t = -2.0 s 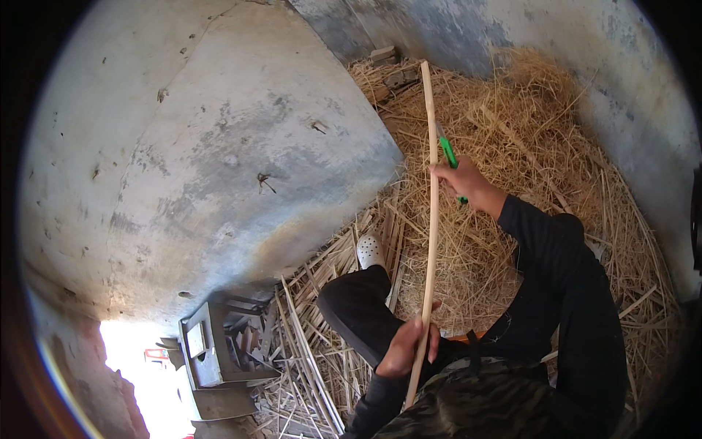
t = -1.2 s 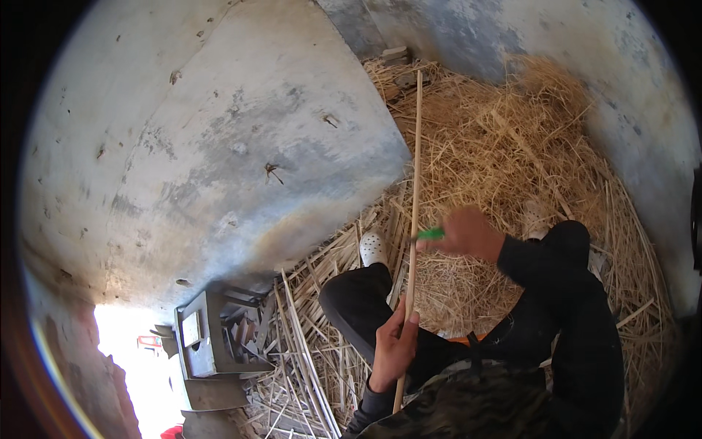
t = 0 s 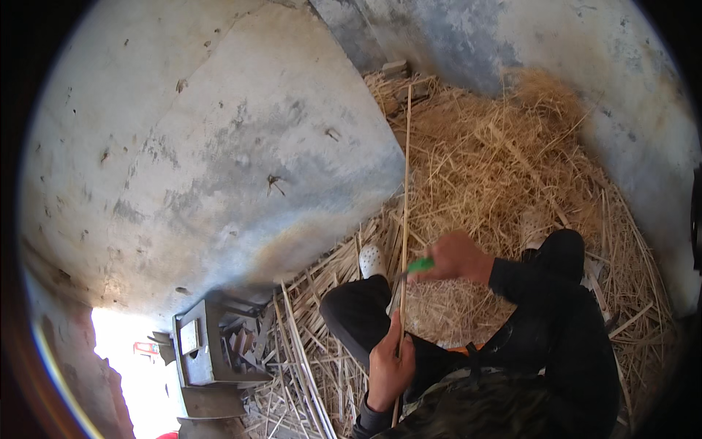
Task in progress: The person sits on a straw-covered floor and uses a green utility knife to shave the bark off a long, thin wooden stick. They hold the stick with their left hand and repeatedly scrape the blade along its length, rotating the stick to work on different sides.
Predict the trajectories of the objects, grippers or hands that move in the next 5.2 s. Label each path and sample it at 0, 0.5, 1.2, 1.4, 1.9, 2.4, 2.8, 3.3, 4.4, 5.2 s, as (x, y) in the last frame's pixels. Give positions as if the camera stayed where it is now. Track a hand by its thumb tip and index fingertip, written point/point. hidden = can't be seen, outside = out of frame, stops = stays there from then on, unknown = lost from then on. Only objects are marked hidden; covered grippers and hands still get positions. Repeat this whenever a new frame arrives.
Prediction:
long thin wooden stick: (405, 250) (422, 255) (454, 263) (405, 247) (411, 251) (402, 249) (402, 251) (425, 256) (451, 262) (413, 254)
green utility knife: (419, 266) (448, 192) (506, 128) (491, 150) (435, 224) (417, 266) (417, 267) (448, 185) hidden (430, 231)
left hand: (408, 337)/(396, 309) (412, 349)/(405, 321) (421, 392)/(416, 371) (399, 385)/(393, 364) (407, 327)/(407, 307) (404, 329)/(401, 307) (405, 335)/(397, 316) (420, 348)/(408, 326) (426, 372)/(426, 352) (416, 325)/(403, 303)
right hand: (412, 266)/(448, 259) (431, 202)/(465, 210) (498, 123)/(517, 146) (533, 123)/(548, 147) (424, 247)/(457, 241) (411, 284)/(439, 263) (412, 276)/(446, 259) (432, 200)/(463, 207) (504, 126)/(515, 143) (419, 251)/(455, 246)

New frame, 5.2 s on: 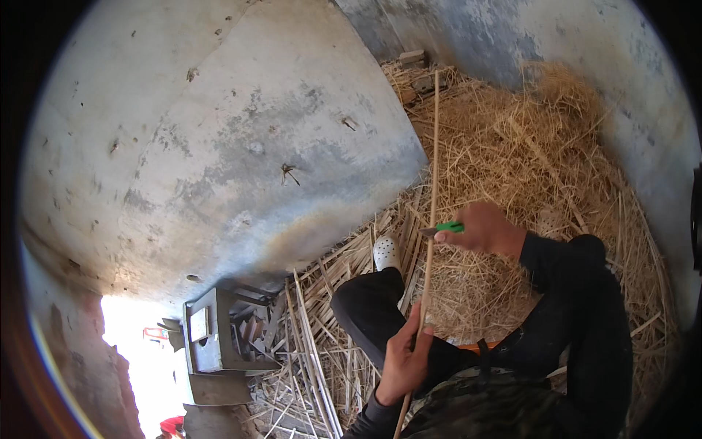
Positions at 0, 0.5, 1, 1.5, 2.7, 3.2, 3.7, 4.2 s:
long thin wooden stick: (430, 252) (427, 246) (447, 259) (421, 263) (427, 259) (449, 261) (464, 258) (433, 249)
green utility knife: (448, 228) (439, 278) (473, 171) (435, 287) (445, 260) (485, 160) (472, 191) (454, 228)
left hand: (430, 327)/(417, 302) (426, 329)/(415, 306) (433, 346)/(426, 316) (419, 339)/(412, 311) (418, 347)/(413, 318) (426, 365)/(424, 339) (432, 368)/(432, 347) (428, 334)/(418, 308)
right hand: (436, 249)/(472, 244) (434, 275)/(467, 258) (460, 193)/(492, 203) (428, 295)/(465, 278) (438, 274)/(473, 262) (470, 163)/(501, 175) (555, 131)/(570, 155) (443, 246)/(474, 236)

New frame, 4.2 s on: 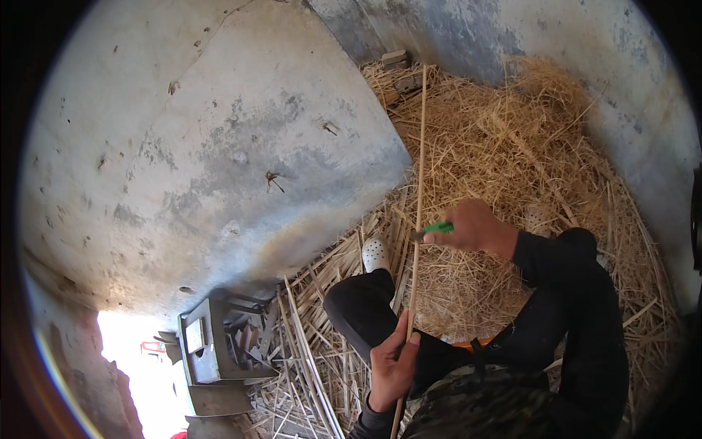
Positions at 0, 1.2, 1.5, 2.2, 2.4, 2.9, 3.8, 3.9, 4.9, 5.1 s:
long thin wooden stick: (417, 250) (410, 253) (411, 252) (456, 258) (478, 259) (420, 238) (412, 256) (413, 254) (478, 259) (479, 264)
green utility knife: (438, 228) (426, 259) (429, 218) (487, 119) (480, 152) (444, 265) (430, 281) (431, 260) (511, 125) (515, 136)
left hand: (417, 335)/(406, 310) (411, 348)/(403, 327) (411, 348)/(402, 328) (431, 376)/(426, 352) (431, 387)/(432, 367) (409, 323)/(416, 301) (403, 329)/(418, 335) (404, 330)/(420, 336) (439, 349)/(448, 363) (435, 352)/(444, 367)
right hand: (427, 247)/(459, 235) (419, 258)/(455, 247) (419, 234)/(456, 229) (469, 121)/(496, 138) (534, 114)/(545, 137) (440, 271)/(461, 251) (422, 283)/(454, 264) (421, 274)/(455, 258) (503, 127)/(527, 139) (507, 136)/(531, 145)

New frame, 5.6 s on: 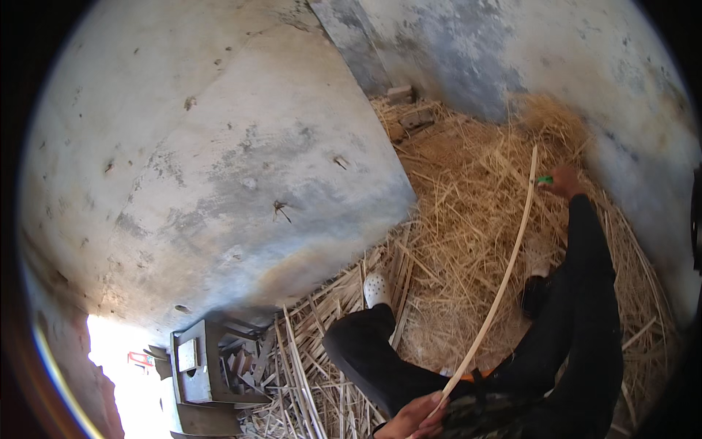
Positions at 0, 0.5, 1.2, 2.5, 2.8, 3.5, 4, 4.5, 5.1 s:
long thin wooden stick: (500, 294) (463, 267) (455, 240) (451, 285) (454, 298) (436, 282) (482, 321) (399, 269) (424, 271)
green utility knife: (544, 180) (543, 177) (472, 203) (483, 198) (503, 170) (470, 220) (527, 158) (462, 257) (448, 258)
left hand: (434, 396)/(442, 405) (422, 378)/(432, 392) (440, 289)/(442, 302) (420, 399)/(415, 405) (408, 431)/(407, 421) (410, 402)/(403, 410) (399, 434)/(395, 430) (406, 383)/(402, 395) (420, 391)/(410, 402)
right hand: (535, 183)/(554, 181) (535, 170)/(549, 188) (457, 216)/(467, 226) (475, 211)/(504, 211) (499, 174)/(523, 178) (469, 228)/(485, 220) (519, 154)/(527, 166) (459, 269)/(479, 254) (447, 268)/(467, 255)

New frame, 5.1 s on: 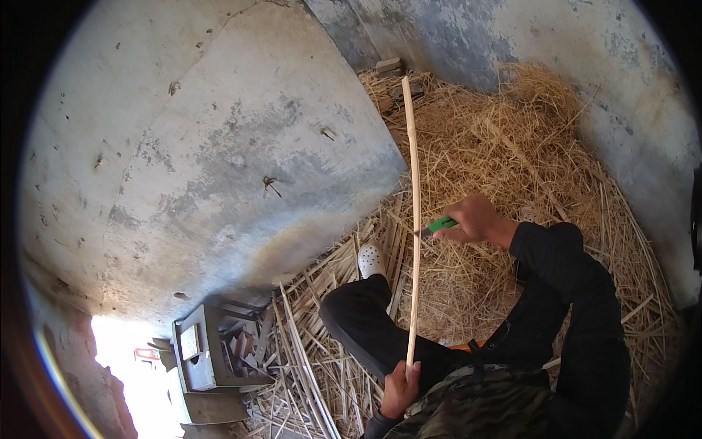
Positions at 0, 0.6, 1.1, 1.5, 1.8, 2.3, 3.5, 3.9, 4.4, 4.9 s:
long thin wooden stick: (417, 239) (436, 260) (446, 318) (428, 260) (419, 260) (426, 261) (436, 261) (434, 254) (461, 274) (405, 234)
green utility knife: (440, 225) (461, 171) (546, 97) (470, 169) (448, 230) (446, 218) (449, 154) (443, 132) (501, 144) (466, 195)
left hand: (417, 364)/(408, 376) (407, 396)/(401, 402) (414, 400)/(411, 400) (411, 393)/(411, 399) (410, 392)/(412, 398) (410, 393)/(412, 399) (413, 392)/(412, 400) (418, 388)/(417, 395) (416, 400)/(415, 409) (412, 358)/(414, 355)
right hand: (438, 235)/(460, 223) (457, 183)/(482, 172) (507, 109)/(524, 119) (468, 177)/(489, 181) (446, 240)/(466, 223) (445, 232)/(465, 212) (447, 165)/(473, 155) (446, 124)/(470, 118) (490, 133)/(513, 156) (458, 201)/(479, 213)

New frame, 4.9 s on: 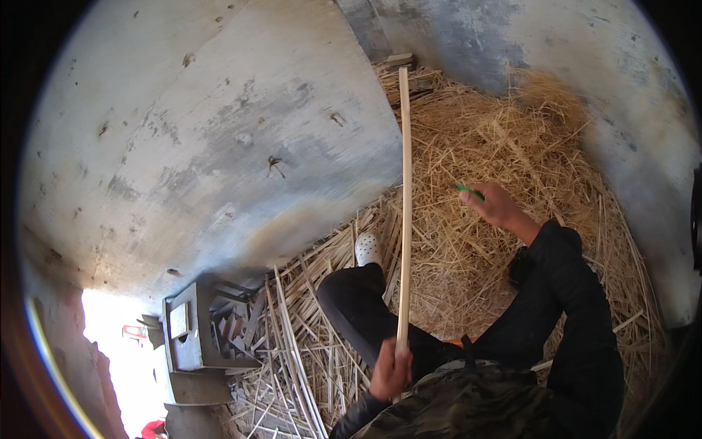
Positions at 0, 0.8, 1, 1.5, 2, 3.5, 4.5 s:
long thin wooden stick: (407, 225) (429, 234) (418, 230) (419, 242) (437, 244) (423, 240) (416, 239)
green utility knife: (471, 192) (446, 213) (433, 267) (435, 250) (463, 151) (437, 273) (436, 253)
left hand: (406, 349)/(407, 346) (432, 302)/(430, 310) (425, 300)/(425, 307) (420, 322)/(419, 329) (425, 355)/(422, 355) (419, 314)/(422, 324) (415, 331)/(417, 337)
right hand: (463, 196)/(482, 210) (434, 244)/(464, 236) (428, 278)/(458, 257) (427, 265)/(458, 244) (450, 164)/(480, 170) (429, 278)/(455, 260) (429, 258)/(459, 243)

